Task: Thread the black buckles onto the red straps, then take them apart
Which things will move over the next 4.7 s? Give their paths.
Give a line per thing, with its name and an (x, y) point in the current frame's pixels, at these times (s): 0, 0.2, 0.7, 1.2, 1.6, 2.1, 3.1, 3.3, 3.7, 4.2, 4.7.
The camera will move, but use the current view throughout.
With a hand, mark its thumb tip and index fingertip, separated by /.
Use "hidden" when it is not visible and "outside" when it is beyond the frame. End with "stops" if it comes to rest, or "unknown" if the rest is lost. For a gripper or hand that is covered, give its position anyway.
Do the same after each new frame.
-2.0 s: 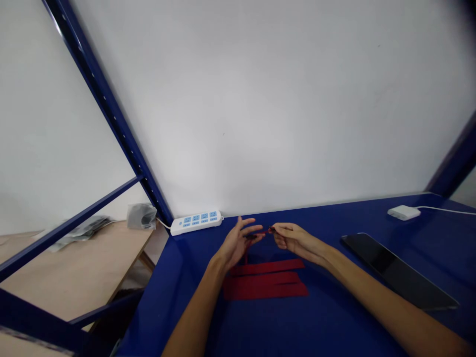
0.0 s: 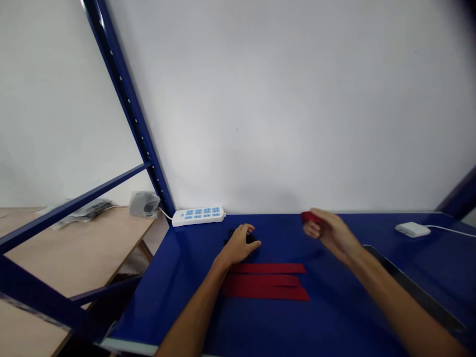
red strap: (309, 217) (264, 252) (260, 256) (257, 256) (256, 258) (256, 260) (261, 259) stops
left hand: (260, 242)/(256, 230) (252, 237)/(254, 227) (242, 251)/(240, 241) (237, 240)/(234, 239) (239, 235)/(234, 234) (230, 249)/(224, 245) (239, 234)/(240, 225) (235, 240)/(233, 227) (242, 296)/(231, 262) (232, 291)/(222, 258) (219, 292)/(214, 266)
right hand: (308, 210)/(317, 225) (277, 233)/(274, 240) (274, 256)/(275, 252) (271, 259)/(269, 257) (269, 259)/(266, 258) (268, 255)/(267, 249) (266, 248)/(256, 236) (284, 247)/(278, 232) (296, 291)/(291, 262) (299, 293)/(297, 260) (309, 281)/(305, 270)

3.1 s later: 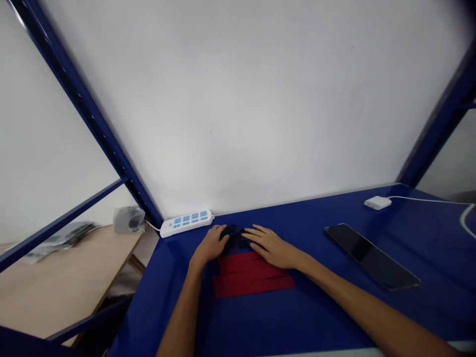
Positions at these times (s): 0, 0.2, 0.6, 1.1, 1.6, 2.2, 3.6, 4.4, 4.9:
red strap: (244, 257) (244, 257) (244, 257) (244, 257) (244, 257) (244, 257) (261, 248) (253, 230) (254, 231)
black slider buckle: hidden hidden hidden hidden hidden hidden (263, 237) (261, 225) (262, 226)
left hand: (227, 234)/(227, 225) (223, 241)/(220, 228) (232, 294)/(221, 263) (223, 292)/(212, 261) (211, 295)/(205, 270) (240, 250)/(239, 254) (256, 252)/(256, 248) (248, 230)/(247, 234) (248, 231)/(247, 235)
right hand: (252, 244)/(242, 234) (268, 240)/(262, 225) (281, 279)/(277, 252) (285, 281)/(281, 249) (292, 268)/(289, 257) (245, 245)/(243, 243) (259, 234)/(260, 241) (263, 227)/(267, 231) (261, 232)/(262, 233)

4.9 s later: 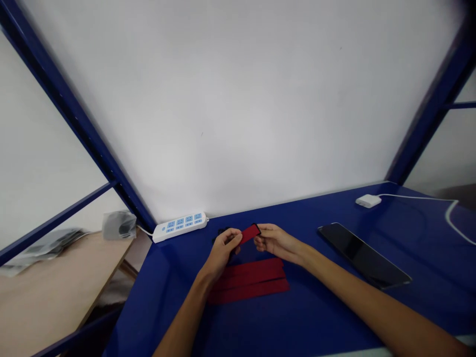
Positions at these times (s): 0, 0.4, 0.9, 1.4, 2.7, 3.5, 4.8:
red strap: (248, 234) (248, 234) (249, 234) (250, 235) (251, 254) (249, 239) (259, 243)
black slider buckle: (257, 229) (257, 230) (249, 234) (248, 236) hidden (243, 241) (248, 245)
left hand: (242, 234)/(242, 238) (243, 234)/(241, 237) (242, 234)/(241, 237) (248, 237)/(248, 235) (253, 251)/(249, 246) (253, 242)/(248, 241) (247, 251)/(244, 245)
right hand: (256, 235)/(256, 236) (256, 237)/(255, 237) (254, 234)/(256, 237) (249, 236)/(253, 241) (254, 252)/(258, 255) (252, 236)/(256, 241) (246, 249)/(242, 250)

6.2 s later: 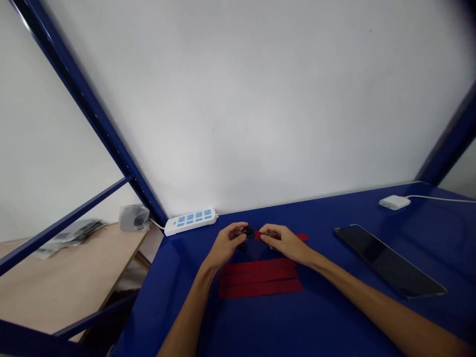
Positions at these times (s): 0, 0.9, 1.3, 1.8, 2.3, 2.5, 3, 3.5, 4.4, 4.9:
red strap: (281, 237) (278, 238) (278, 237) (278, 237) (279, 237) (278, 238) (276, 238) (261, 241) (274, 240) (263, 241)
black buckle: (245, 231) (248, 235) (249, 235) (250, 234) (252, 238) (253, 239) (254, 238) (255, 239) stops
left hand: (248, 235)/(249, 226) (253, 238)/(248, 237) (249, 232)/(250, 233) (253, 237)/(251, 236) (256, 236)/(253, 241) (258, 238)/(253, 241) (257, 237)/(253, 235) (253, 234)/(253, 236) (254, 234)/(254, 233) (245, 232)/(243, 234)
right hand: (259, 236)/(259, 240) (259, 238)/(262, 244) (258, 236)/(263, 243) (259, 237)/(262, 243) (261, 238)/(264, 244) (260, 240)/(263, 246) (258, 239)/(260, 246) (259, 240)/(260, 248) (256, 237)/(261, 244) (274, 248)/(268, 236)

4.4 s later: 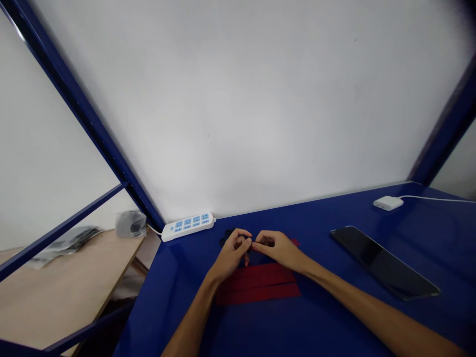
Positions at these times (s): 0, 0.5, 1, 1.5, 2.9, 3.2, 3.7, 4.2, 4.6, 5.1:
red strap: (271, 243) (260, 245) (251, 233) (250, 242) (256, 241) (255, 250) (258, 246) (260, 248) stops
black slider buckle: hidden (264, 244) (259, 234) (259, 236) hidden hidden hidden hidden hidden hidden
black buckle: (250, 243) (251, 246) (241, 236) (246, 249) (257, 255) (258, 266) hidden hidden hidden hidden
left hand: (251, 238)/(251, 237) (242, 236)/(240, 238) (234, 231)/(235, 230) (244, 233)/(242, 230) (254, 239)/(255, 233) (250, 236)/(249, 241) (251, 238)/(245, 240) (254, 240)/(249, 237) stops
right hand: (253, 241)/(258, 247) (271, 251)/(265, 239) (265, 237)/(262, 232) (260, 244)/(259, 238) (256, 243)/(255, 238) (255, 247)/(252, 244) (252, 256)/(252, 244) (253, 259)/(253, 246) (252, 258)/(252, 247) (252, 259)/(254, 251)

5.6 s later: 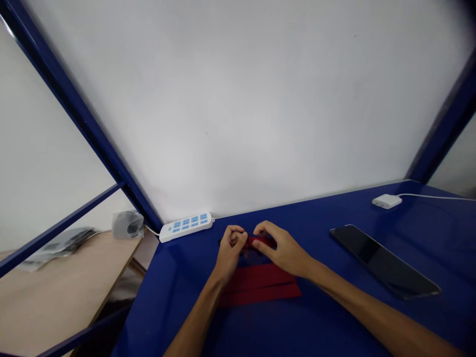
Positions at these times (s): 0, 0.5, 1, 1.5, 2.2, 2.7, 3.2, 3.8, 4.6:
red strap: (255, 243) (256, 248) (254, 238) (257, 236) (268, 240) (261, 243) (271, 241) (265, 242) (259, 239)
black slider buckle: hidden hidden (252, 238) (249, 239) (263, 239) hidden hidden hidden hidden
black buckle: hidden hidden hidden (241, 243) (255, 246) (256, 248) hidden hidden (262, 246)
black buckle: hidden hidden hidden hidden hidden (229, 248) (252, 244) (265, 230) (269, 228)
left hand: (247, 233)/(243, 233) (255, 240)/(250, 232) (260, 244)/(258, 236) (256, 245)/(254, 239) (239, 243)/(240, 236) (233, 250)/(233, 246) (251, 246)/(250, 245) (261, 250)/(260, 246) (254, 245)/(256, 247)
right hand: (253, 242)/(254, 240) (254, 241)/(259, 250) (258, 235)/(261, 242) (265, 234)/(262, 230) (278, 233)/(276, 236) (266, 240)/(260, 245) (254, 237)/(255, 250) (266, 231)/(262, 226) (268, 224)/(270, 228)

